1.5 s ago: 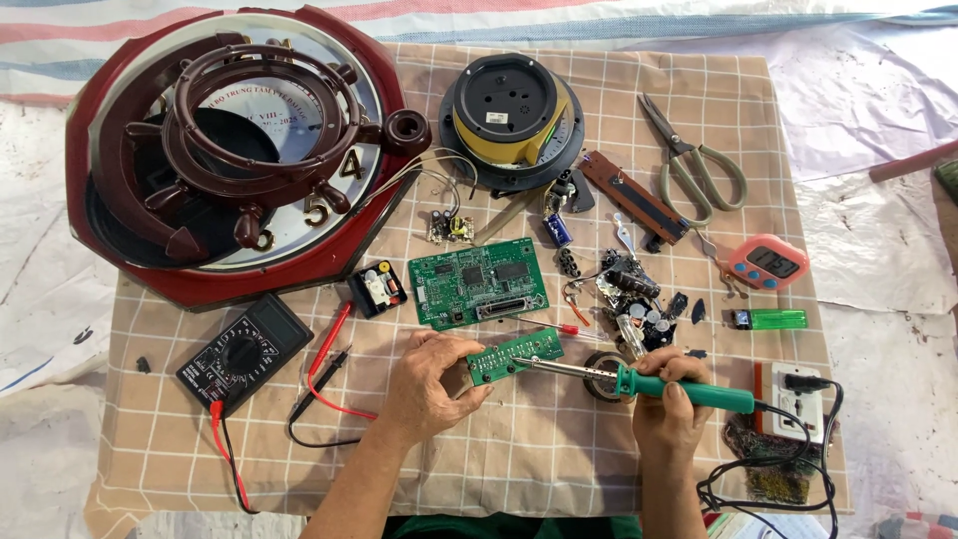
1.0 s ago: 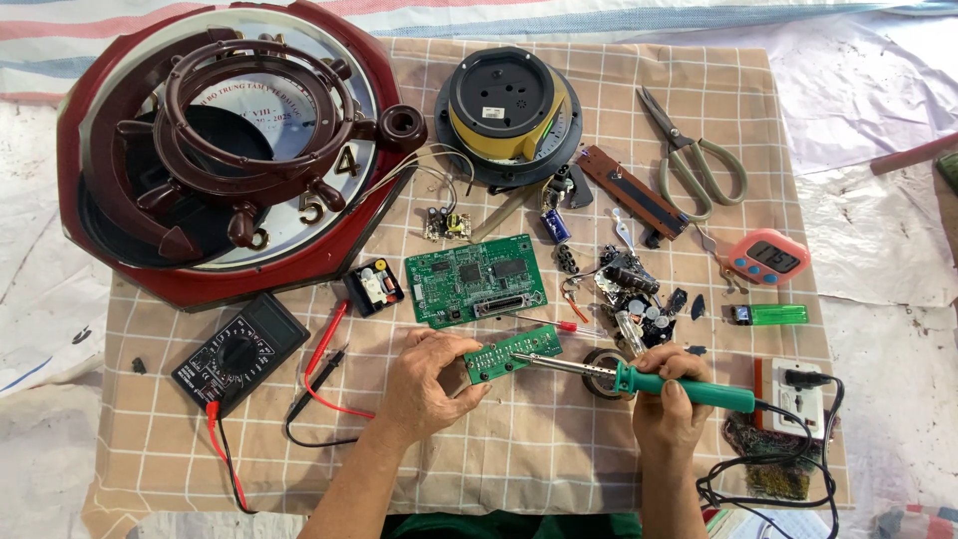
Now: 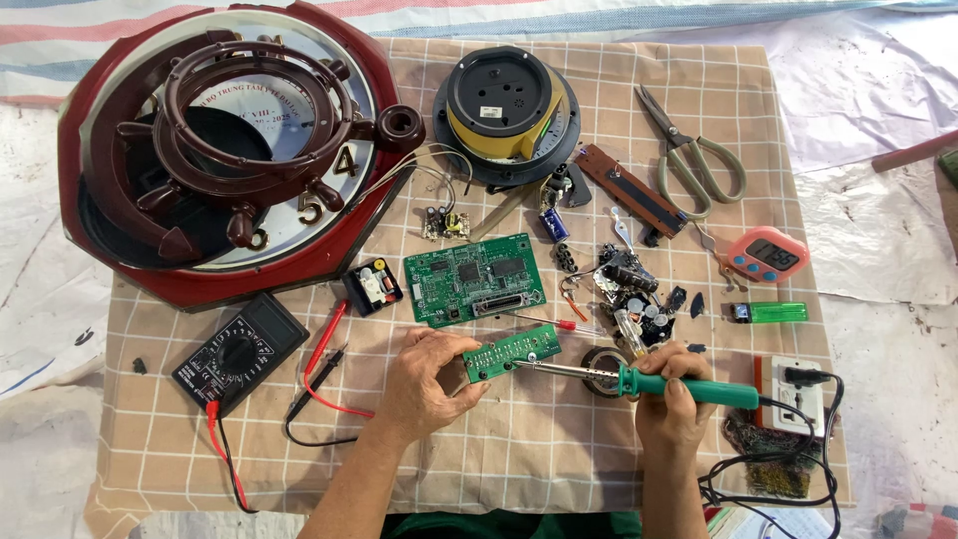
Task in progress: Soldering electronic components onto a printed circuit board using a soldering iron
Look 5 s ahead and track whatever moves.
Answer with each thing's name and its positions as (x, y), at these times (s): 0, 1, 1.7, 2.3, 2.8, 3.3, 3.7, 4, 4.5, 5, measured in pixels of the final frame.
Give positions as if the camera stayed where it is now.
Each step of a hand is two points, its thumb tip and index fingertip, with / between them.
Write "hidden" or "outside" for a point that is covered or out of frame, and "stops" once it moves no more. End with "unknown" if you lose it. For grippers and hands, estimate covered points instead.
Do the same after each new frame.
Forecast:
right hand: (670, 380)/(665, 379) (677, 380)/(674, 380) (672, 380)/(671, 378) (683, 381)/(680, 379) (682, 380)/(680, 378) (684, 382)/(682, 380) stops

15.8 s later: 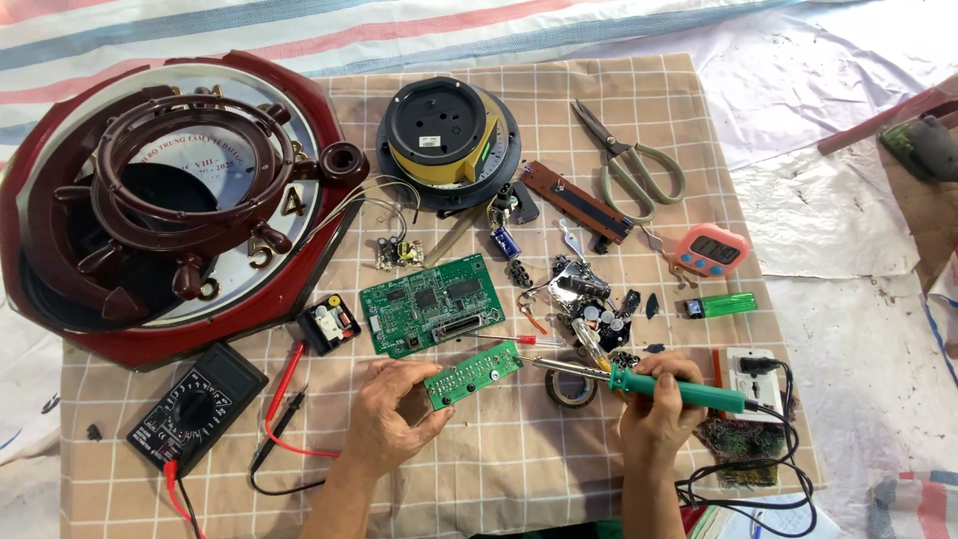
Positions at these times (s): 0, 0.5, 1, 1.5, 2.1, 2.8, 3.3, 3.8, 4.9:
green-handled soldering iron: (635, 382) (629, 379) (628, 381) (626, 380) (625, 379) (624, 382) (619, 383) (617, 385) (611, 387)
right hand: (659, 378)/(657, 380) (656, 372)/(651, 374) (655, 374)/(649, 376) (653, 376)/(648, 375) (651, 374)/(648, 375) (651, 379)/(645, 377) (646, 378)/(641, 377) (644, 380)/(639, 382) (634, 398)/(653, 379)

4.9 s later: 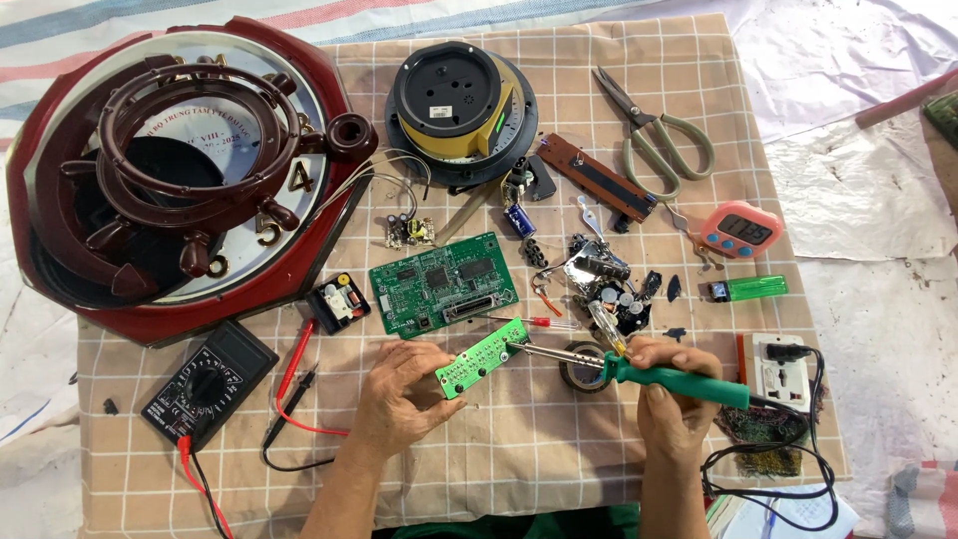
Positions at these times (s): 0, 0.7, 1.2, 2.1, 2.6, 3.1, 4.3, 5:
green-handled soldering iron: (630, 371) (628, 375) (630, 376) (592, 405) (580, 393) (566, 418) (653, 416) (646, 407)
right hand: (654, 384)/(676, 364) (655, 381)/(659, 373) (679, 386)/(662, 373) (642, 418)/(627, 402) (623, 397)/(613, 385) (601, 436)/(600, 422) (680, 433)/(679, 428) (675, 420)/(673, 415)

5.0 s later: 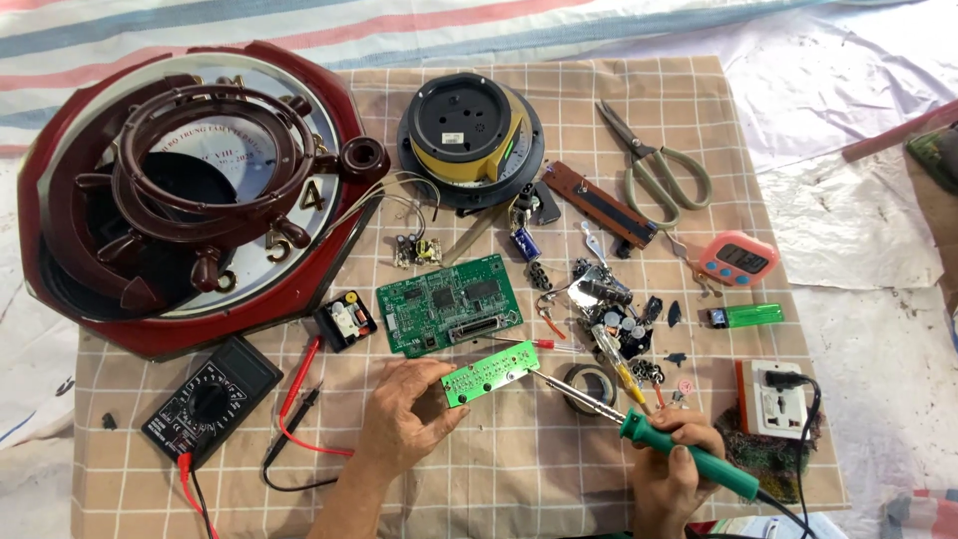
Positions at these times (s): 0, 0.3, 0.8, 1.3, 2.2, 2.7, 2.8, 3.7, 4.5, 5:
right hand: (679, 448)/(676, 443) (681, 446)/(683, 444) (680, 445)/(677, 440) (674, 443)/(669, 433) (672, 445)/(670, 437) (662, 450)/(674, 436) (661, 456)/(667, 441) (667, 455)/(668, 443) (655, 449)/(656, 437) (663, 450)/(663, 440)

